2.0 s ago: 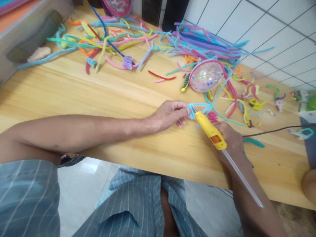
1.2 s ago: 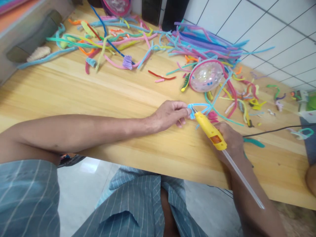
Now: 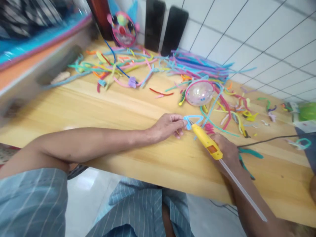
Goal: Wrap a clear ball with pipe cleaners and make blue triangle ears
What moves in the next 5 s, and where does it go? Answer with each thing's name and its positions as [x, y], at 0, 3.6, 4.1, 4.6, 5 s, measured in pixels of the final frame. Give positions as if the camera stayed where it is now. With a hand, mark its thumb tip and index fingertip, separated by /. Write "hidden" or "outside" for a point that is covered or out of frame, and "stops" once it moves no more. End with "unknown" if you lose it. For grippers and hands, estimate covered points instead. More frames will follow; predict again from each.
yellow hot glue gun: [207, 142] hidden [294, 145] [289, 145] [289, 145]
blue pipe cleaner triangle: [193, 121] [179, 117] stops
smartphone with purple screen: [154, 25] [153, 26] [153, 14] [154, 24] [154, 24]
left hand: [186, 122]/[186, 127] [162, 29]/[142, 18] [165, 15]/outside [176, 111]/[176, 109] [174, 112]/[173, 111]

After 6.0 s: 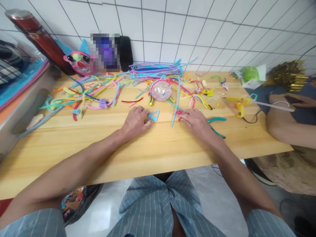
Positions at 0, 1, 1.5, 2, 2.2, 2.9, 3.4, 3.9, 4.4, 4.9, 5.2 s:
blue pipe cleaner triangle: [154, 116] [157, 117] [157, 111] [152, 105] [154, 107] [158, 110] stops
long light blue pipe cleaner: [177, 105] [191, 77] [175, 108] [169, 108] [172, 111] [175, 114] stops
left hand: [150, 120]/[150, 115] [157, 120]/[152, 113] [157, 117]/[151, 117] [157, 113]/[153, 113] [158, 114]/[154, 116] [158, 117]/[156, 117] [158, 115]/[158, 117] stops
right hand: [184, 119]/[177, 117] [174, 107]/[172, 109] [169, 108]/[168, 110] [160, 109]/[161, 106] [157, 112]/[159, 105] [160, 114]/[163, 116] [159, 115]/[164, 118] [156, 114]/[164, 118] [155, 114]/[163, 117] [158, 115]/[165, 119] [160, 115]/[164, 116]

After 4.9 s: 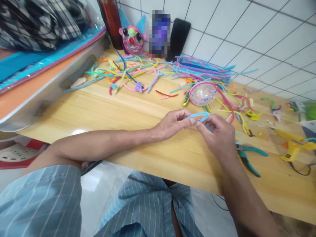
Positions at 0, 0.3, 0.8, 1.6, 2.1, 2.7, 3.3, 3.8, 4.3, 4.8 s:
blue pipe cleaner triangle: [199, 117] [199, 116] [195, 113] [197, 116] [198, 117] [198, 117] [194, 109] [198, 117] [197, 116] [201, 116]
long light blue pipe cleaner: [211, 126] [211, 126] [213, 126] [213, 128] [214, 129] [213, 129] [226, 121] [246, 124] [240, 126] [252, 131]
left hand: [199, 121]/[192, 124] [198, 120]/[191, 124] [197, 117]/[189, 121] [200, 124]/[192, 123] [198, 120]/[190, 122] [199, 124]/[191, 123] [197, 114]/[188, 117] [200, 122]/[191, 124] [202, 122]/[190, 124] [204, 127]/[195, 124]
right hand: [194, 121]/[200, 127] [195, 121]/[198, 124] [200, 121]/[198, 122] [199, 123]/[201, 127] [199, 122]/[200, 127] [199, 123]/[200, 128] [199, 121]/[198, 122] [201, 121]/[202, 124] [200, 122]/[202, 123] [201, 118]/[205, 122]

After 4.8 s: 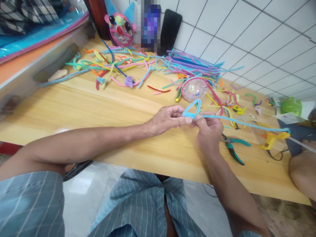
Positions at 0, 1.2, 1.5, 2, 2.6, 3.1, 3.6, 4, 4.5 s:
blue pipe cleaner triangle: [193, 110] [188, 111] [188, 111] [185, 113] [185, 112] [185, 107] [226, 88] [244, 113] [224, 116]
long light blue pipe cleaner: [239, 123] [235, 120] [228, 118] [247, 115] [220, 116] [259, 126] outside outside [308, 36]
left hand: [196, 121]/[187, 119] [196, 117]/[183, 120] [194, 117]/[183, 121] [194, 122]/[185, 122] [189, 120]/[185, 120] [197, 114]/[187, 115] [263, 96]/[234, 101] [273, 103]/[241, 107] [255, 132]/[226, 120]
right hand: [193, 113]/[197, 116] [193, 113]/[194, 117] [190, 114]/[192, 117] [188, 118]/[192, 118] [191, 115]/[193, 119] [194, 119]/[196, 117] [215, 107]/[230, 95] [228, 118]/[242, 105] [220, 128]/[231, 120]

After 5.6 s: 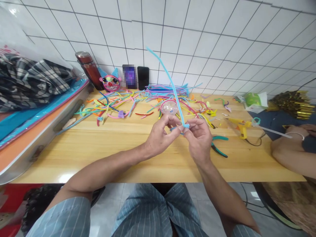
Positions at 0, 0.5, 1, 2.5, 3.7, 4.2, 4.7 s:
blue pipe cleaner triangle: [181, 128] [182, 128] [182, 129] [185, 129] [179, 123] [178, 122] [174, 122]
long light blue pipe cleaner: [171, 80] [182, 96] [185, 110] [192, 121] [184, 131] [191, 149] [197, 156]
left hand: [185, 128]/[180, 125] [183, 130]/[188, 128] [184, 131]/[190, 123] [188, 129]/[189, 132] [182, 119]/[178, 124] stops
right hand: [182, 126]/[187, 123] [183, 129]/[188, 125] [184, 129]/[191, 126] [184, 129]/[191, 125] [183, 128]/[186, 124] [179, 126]/[183, 122] [183, 125]/[180, 123]

